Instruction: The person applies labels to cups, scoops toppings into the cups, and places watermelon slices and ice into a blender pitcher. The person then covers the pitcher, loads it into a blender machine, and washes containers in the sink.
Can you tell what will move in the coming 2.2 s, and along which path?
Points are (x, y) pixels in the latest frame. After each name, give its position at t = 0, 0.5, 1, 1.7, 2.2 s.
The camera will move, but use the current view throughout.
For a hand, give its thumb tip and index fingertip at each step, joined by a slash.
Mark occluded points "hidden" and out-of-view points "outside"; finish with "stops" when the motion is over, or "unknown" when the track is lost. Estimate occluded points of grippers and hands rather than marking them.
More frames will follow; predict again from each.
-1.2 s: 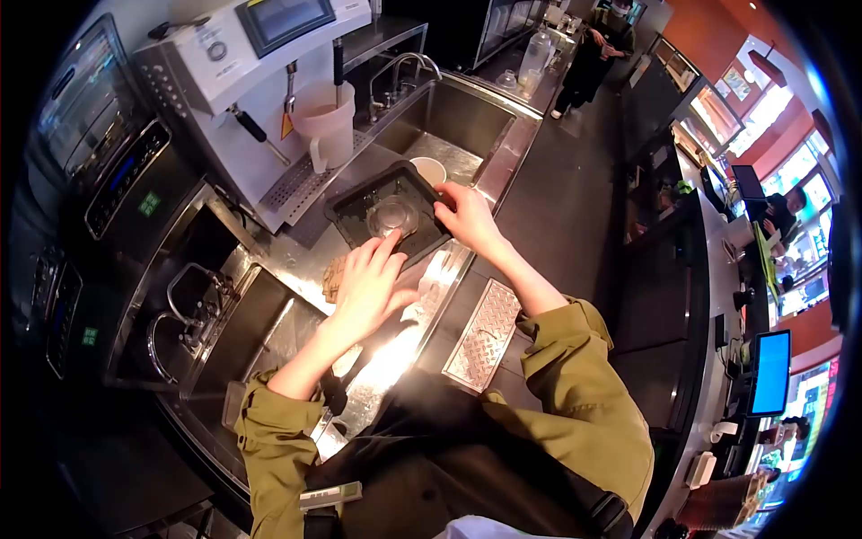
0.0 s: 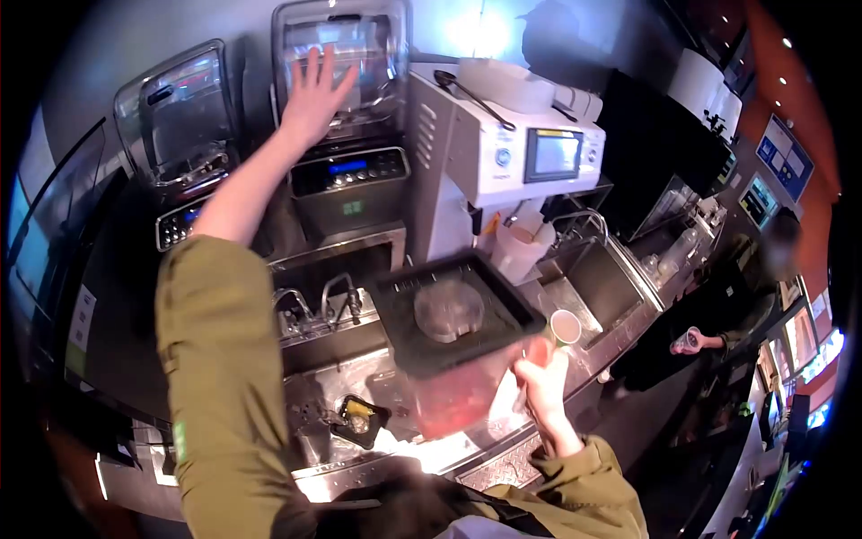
lidded blender pitcher with watermelon: (455, 345) (330, 73) (316, 105) hidden hidden
clear blender sound cover: (343, 74) outside (305, 72) hidden hidden
empty clear blender pitcher: (310, 434) (310, 434) (310, 434) (302, 405) (304, 399)
left hand: (323, 100)/(353, 65) outside (317, 39)/(310, 35) (308, 415)/(312, 419) (294, 419)/(298, 413)
right hand: (515, 364)/(520, 362) (376, 36)/(376, 43) (342, 137)/(350, 106) (325, 362)/(324, 353) (365, 425)/(374, 426)

